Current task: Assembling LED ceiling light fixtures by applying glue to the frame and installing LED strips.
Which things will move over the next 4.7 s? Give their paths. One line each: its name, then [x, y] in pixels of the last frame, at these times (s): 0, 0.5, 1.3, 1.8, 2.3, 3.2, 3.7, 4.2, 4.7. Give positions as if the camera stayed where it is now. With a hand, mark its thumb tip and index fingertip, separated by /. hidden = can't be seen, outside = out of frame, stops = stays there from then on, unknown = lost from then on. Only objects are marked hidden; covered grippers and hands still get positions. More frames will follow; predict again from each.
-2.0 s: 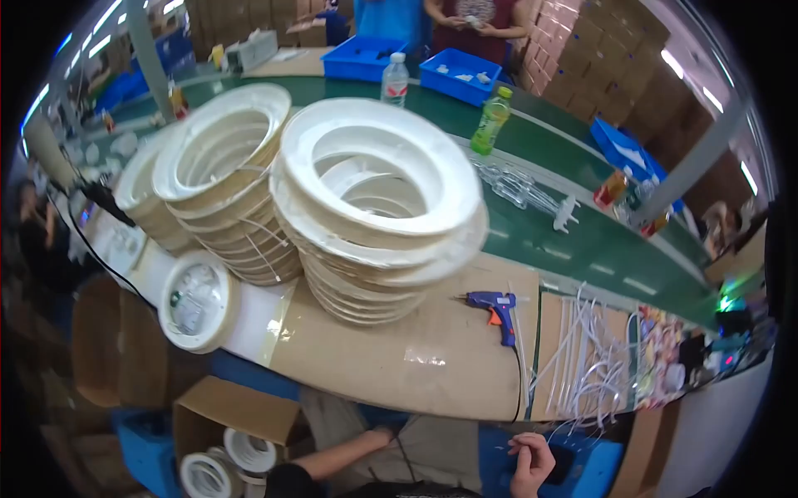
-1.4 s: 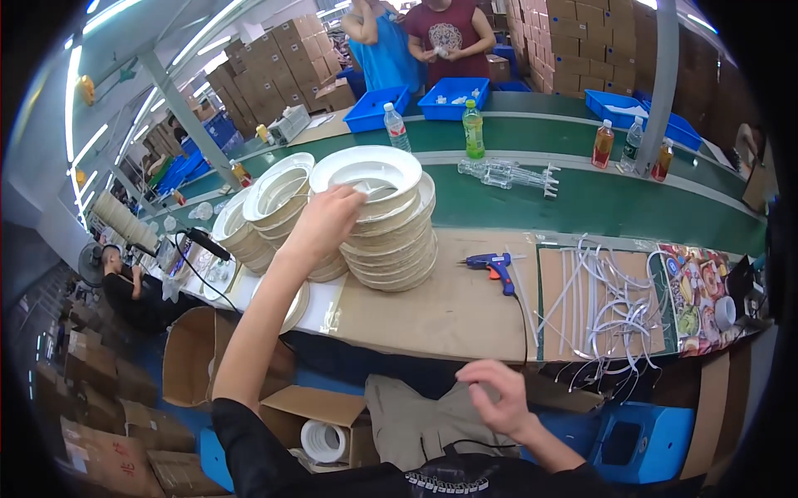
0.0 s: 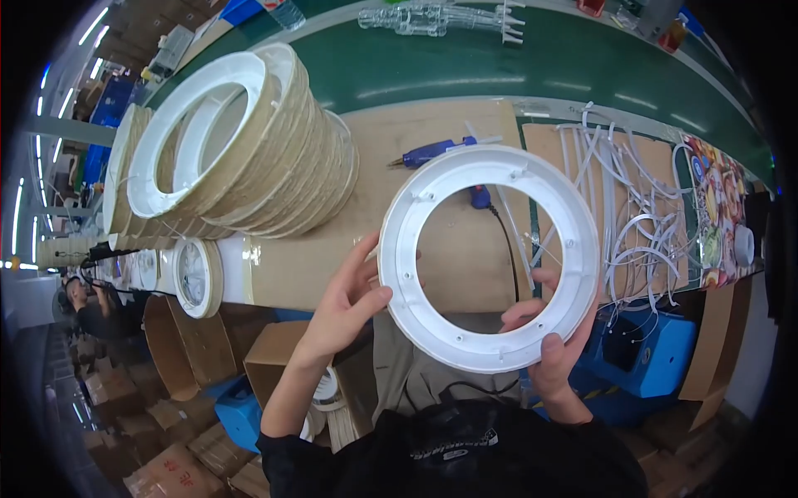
white ring lamp frame: [489, 259] [465, 348] [452, 336] [433, 337] [416, 282] [434, 235] stops
white LED strip with wire: hidden hidden hidden hidden hidden [626, 241] [688, 210] [740, 167] hidden
left hand: [389, 288]/[381, 230] [397, 290]/[430, 259] [396, 433]/[382, 378] [338, 362]/[344, 310] [379, 344]/[348, 290] [384, 292]/[350, 245] [363, 283]/[346, 248] [363, 281]/[347, 246] [324, 279]/[332, 261]
right hand: [550, 326]/[582, 258] [580, 374]/[578, 298] [492, 404]/[496, 367] [493, 348]/[489, 312] [504, 209]/[520, 185] [633, 265]/[640, 248] [711, 242]/[712, 236] [761, 190]/[757, 175] unknown

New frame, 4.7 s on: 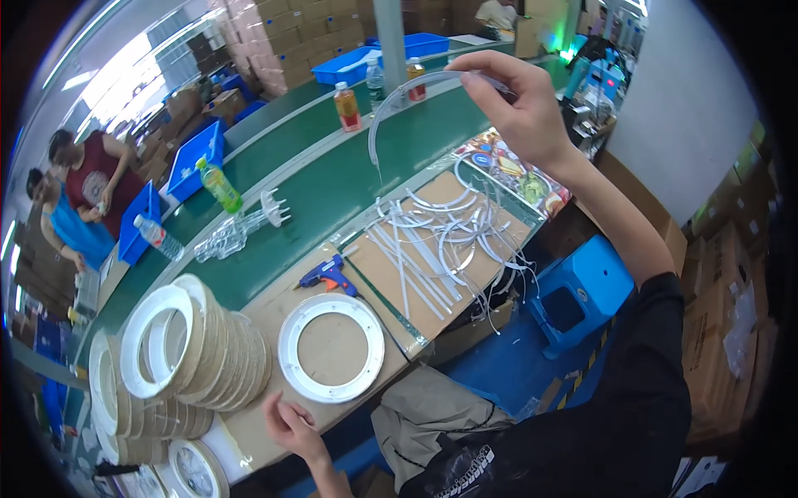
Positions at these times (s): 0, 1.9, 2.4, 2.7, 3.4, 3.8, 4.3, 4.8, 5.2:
white LED strip with wire: [430, 77] [334, 309] [333, 303] [332, 304] [331, 306] [332, 312] [317, 304] stops
left hand: [280, 402]/[279, 388] [295, 350]/[293, 335] [294, 353]/[292, 337] [301, 364]/[296, 342] [295, 368]/[286, 357] [292, 371]/[285, 358] [329, 393]/[328, 388] [323, 392]/[322, 386] [322, 395]/[322, 380]
right hand: [468, 81]/[451, 71] [367, 321]/[356, 299] [373, 308]/[362, 298] [375, 310]/[365, 302] [366, 316]/[356, 305] [359, 319]/[354, 305] [366, 309]/[358, 298] stops

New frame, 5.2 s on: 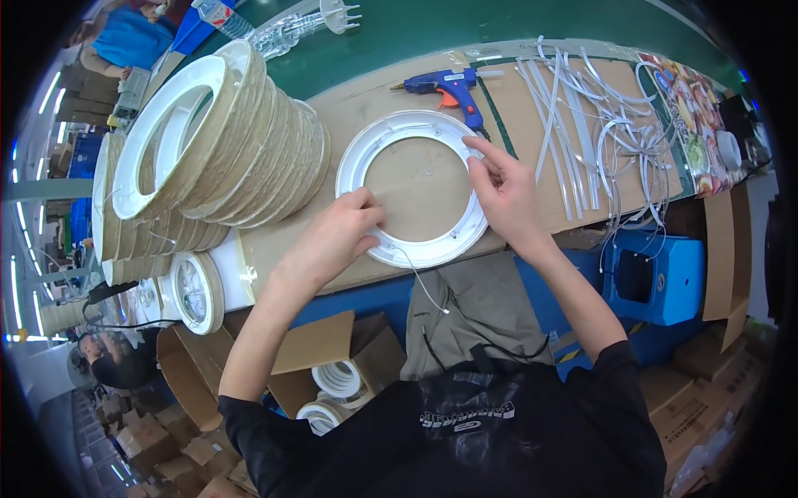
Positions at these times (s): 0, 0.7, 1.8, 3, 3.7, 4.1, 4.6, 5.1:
white LED strip with wire: [419, 127] [419, 127] [426, 128] [419, 131] [412, 133] [408, 135] [419, 131] [398, 137]
blue hot glue gun: [448, 85] [448, 85] [448, 85] [448, 85] [448, 85] [448, 85] [452, 79] [423, 145]
left hand: [373, 244]/[381, 224] [378, 234]/[383, 159] unknown
right hand: [473, 162]/[466, 140] [481, 168]/[474, 147] [487, 175]/[488, 157] [489, 216]/[443, 155] [485, 210]/[439, 147] [483, 93]/[508, 84] [472, 95]/[492, 92] [468, 177]/[459, 165]

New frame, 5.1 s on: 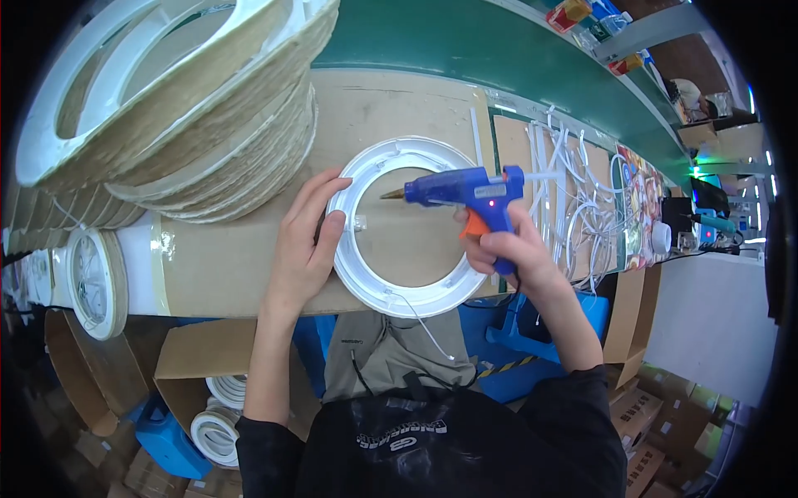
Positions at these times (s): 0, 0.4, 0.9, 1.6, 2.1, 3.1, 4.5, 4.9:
blue hot glue gun: [471, 193] [449, 181] [441, 179] [444, 181] [444, 185] [445, 181] [411, 237] [408, 235]
right hand: [486, 233]/[466, 211] [454, 213]/[444, 205] [451, 205]/[444, 200] [452, 209]/[447, 199] [452, 211]/[448, 200] [449, 209]/[445, 200] [435, 261]/[424, 235] [433, 257]/[427, 244]

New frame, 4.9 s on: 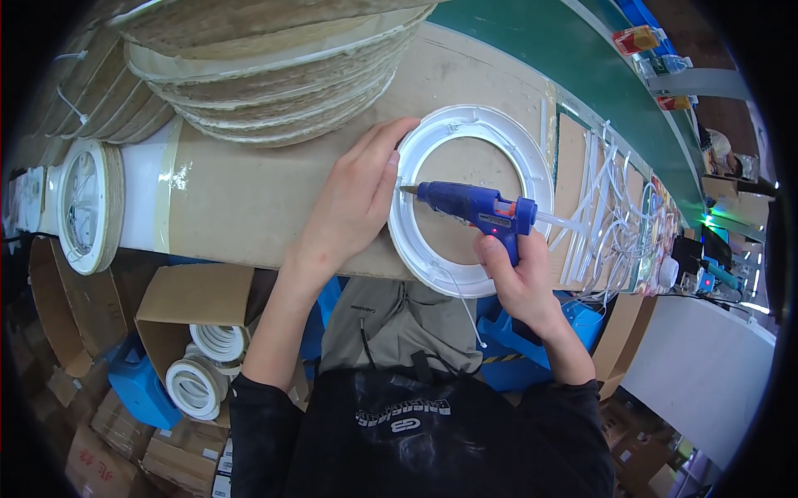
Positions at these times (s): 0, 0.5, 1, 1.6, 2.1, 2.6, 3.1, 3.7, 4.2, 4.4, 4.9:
blue hot glue gun: [483, 208] [490, 208] [518, 218] [509, 267] [510, 265] [513, 263] [519, 261] [560, 296] stops
right hand: [485, 236]/[478, 222] [487, 240]/[485, 215] [523, 247]/[504, 226] [536, 282]/[511, 252] [536, 278]/[511, 264] [538, 276]/[514, 263] [544, 284]/[525, 253] [575, 317]/[560, 291] [569, 310]/[554, 291] [570, 310]/[554, 295] [568, 312]/[560, 285]

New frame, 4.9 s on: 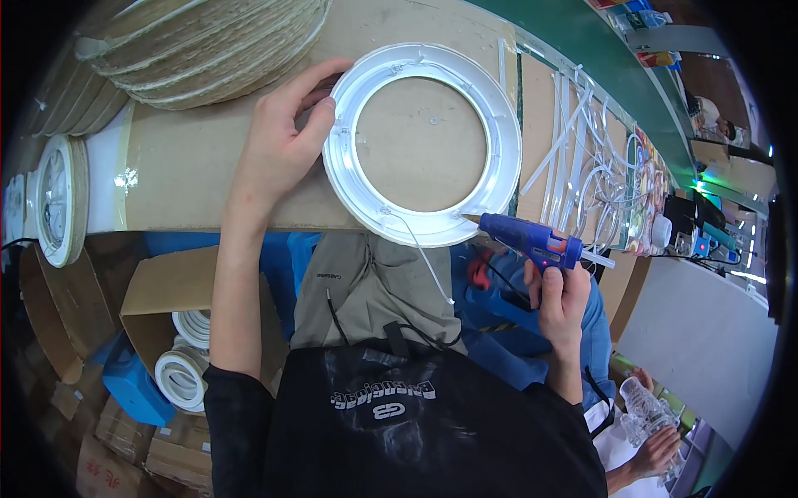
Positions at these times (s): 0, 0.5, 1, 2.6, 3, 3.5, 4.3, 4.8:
white ring lamp frame: [423, 145] [423, 145] [423, 145] [424, 144] [413, 146] [381, 152] [405, 151] [425, 151]
white LED strip with wire: [429, 67] [430, 68] [432, 68] [433, 66] hidden hidden hidden [448, 80]
blue hot glue gun: [534, 242] [536, 246] [570, 208] [566, 188] [547, 189] [547, 177] [545, 134] [546, 131]
right hand: [550, 263]/[539, 233] [552, 266]/[539, 238] [586, 236]/[568, 220] [578, 212]/[560, 215] [542, 216]/[550, 213] [541, 206]/[531, 204] [550, 155]/[532, 166] [550, 148]/[535, 168]

